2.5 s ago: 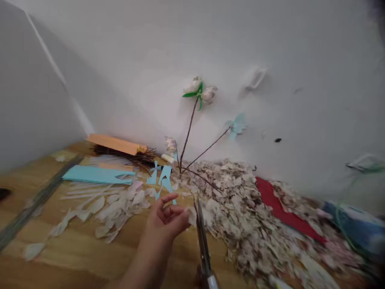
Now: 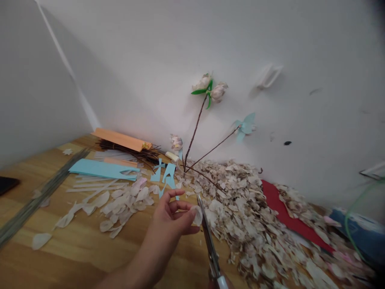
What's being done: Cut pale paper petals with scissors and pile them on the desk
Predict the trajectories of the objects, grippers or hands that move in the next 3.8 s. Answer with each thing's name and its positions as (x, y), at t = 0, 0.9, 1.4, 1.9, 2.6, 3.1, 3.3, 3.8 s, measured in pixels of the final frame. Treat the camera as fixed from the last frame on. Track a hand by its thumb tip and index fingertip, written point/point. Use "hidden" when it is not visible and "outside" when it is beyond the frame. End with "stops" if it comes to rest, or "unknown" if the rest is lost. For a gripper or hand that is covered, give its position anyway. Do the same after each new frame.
white-handled scissors: hidden hidden hidden (235, 242) (245, 247) (240, 249) (242, 249) (244, 248)
small round pale petal: (197, 215) (193, 212) (193, 210) (203, 238) (213, 256) (212, 258) (212, 254) hidden
left hand: (200, 206)/(184, 193) (199, 205)/(182, 190) (198, 204)/(182, 190) (210, 240)/(195, 211) (216, 255)/(201, 227) (214, 257)/(204, 229) (211, 255)/(203, 228) (153, 184)/(151, 174)

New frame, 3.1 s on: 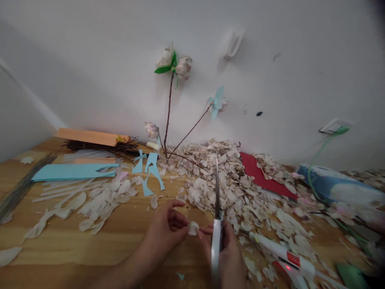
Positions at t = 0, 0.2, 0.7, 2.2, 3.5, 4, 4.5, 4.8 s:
white-handled scissors: (218, 215) (219, 215) (221, 213) (235, 208) (217, 213) stops
ragged pale petal piece: hidden hidden hidden hidden (195, 232) (195, 234) (198, 241) (197, 236)
left hand: (193, 227)/(184, 207) (190, 226)/(183, 206) (130, 177)/(127, 167) (204, 211)/(209, 206) (196, 230)/(189, 219) (194, 227)/(187, 220) (194, 228)/(190, 217) (197, 237)/(193, 219)
right hand: (199, 229)/(208, 227) (199, 227)/(208, 226) (201, 225)/(209, 224) (217, 221)/(224, 220) (198, 231)/(197, 224) (193, 247)/(202, 227) (219, 216)/(207, 230) (197, 241)/(203, 230)

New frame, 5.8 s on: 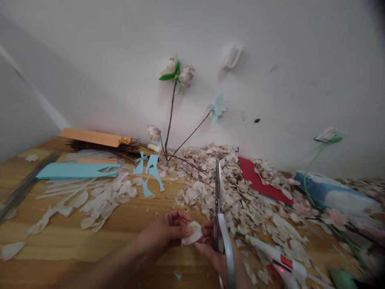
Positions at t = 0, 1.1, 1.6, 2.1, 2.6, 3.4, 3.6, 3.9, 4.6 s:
white-handled scissors: (219, 215) (221, 214) (220, 213) (214, 214) (209, 214) (221, 210) (223, 214) (220, 214) (209, 218)
ragged pale petal piece: (192, 233) (194, 231) (198, 235) (192, 237) (191, 238) (193, 220) (198, 230) stops
left hand: (193, 230)/(188, 222) (184, 235)/(194, 214) (188, 239)/(199, 226) (187, 232)/(187, 213) (183, 230)/(188, 214) (179, 218)/(188, 209) (186, 229)/(192, 218) (193, 227)/(186, 212) (195, 242)/(196, 219)
right hand: (196, 246)/(202, 227) (200, 231)/(207, 227) (200, 233)/(209, 227) (199, 236)/(208, 225) (197, 238)/(205, 224) (204, 229)/(214, 223) (199, 234)/(207, 225) (201, 230)/(212, 227) (201, 239)/(207, 230)

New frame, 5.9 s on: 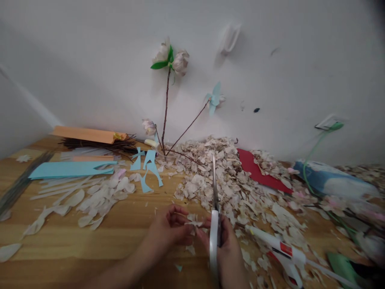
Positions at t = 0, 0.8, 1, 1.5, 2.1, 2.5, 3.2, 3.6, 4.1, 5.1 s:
white-handled scissors: (215, 209) (215, 207) (217, 206) (222, 201) (246, 200) (240, 199) (232, 200) (233, 202) (214, 211) (239, 204)
large crumpled pale petal piece: hidden hidden hidden hidden hidden (189, 193) (193, 194) (194, 194) (193, 215) (203, 225)
left hand: (199, 227)/(186, 215) (199, 219)/(198, 229) (198, 222)/(199, 227) (187, 226)/(196, 220) (184, 195)/(193, 187) (181, 198)/(190, 186) (189, 197)/(196, 193) (196, 194)/(194, 197) (202, 220)/(207, 216) (200, 236)/(204, 233)
right hand: (198, 229)/(208, 218) (199, 225)/(208, 219) (202, 224)/(211, 217) (213, 221)/(217, 212) (231, 216)/(234, 207) (225, 213)/(229, 207) (222, 212)/(224, 209) (215, 216)/(219, 208) (199, 226)/(203, 213) (217, 216)/(227, 213)

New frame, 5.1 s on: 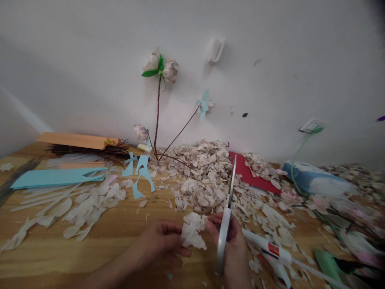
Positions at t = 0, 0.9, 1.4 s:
white-handled scissors: (229, 207) (205, 215) (223, 206)
right hand: (208, 220)/(217, 217) (189, 239)/(199, 221) (202, 222)/(210, 219)

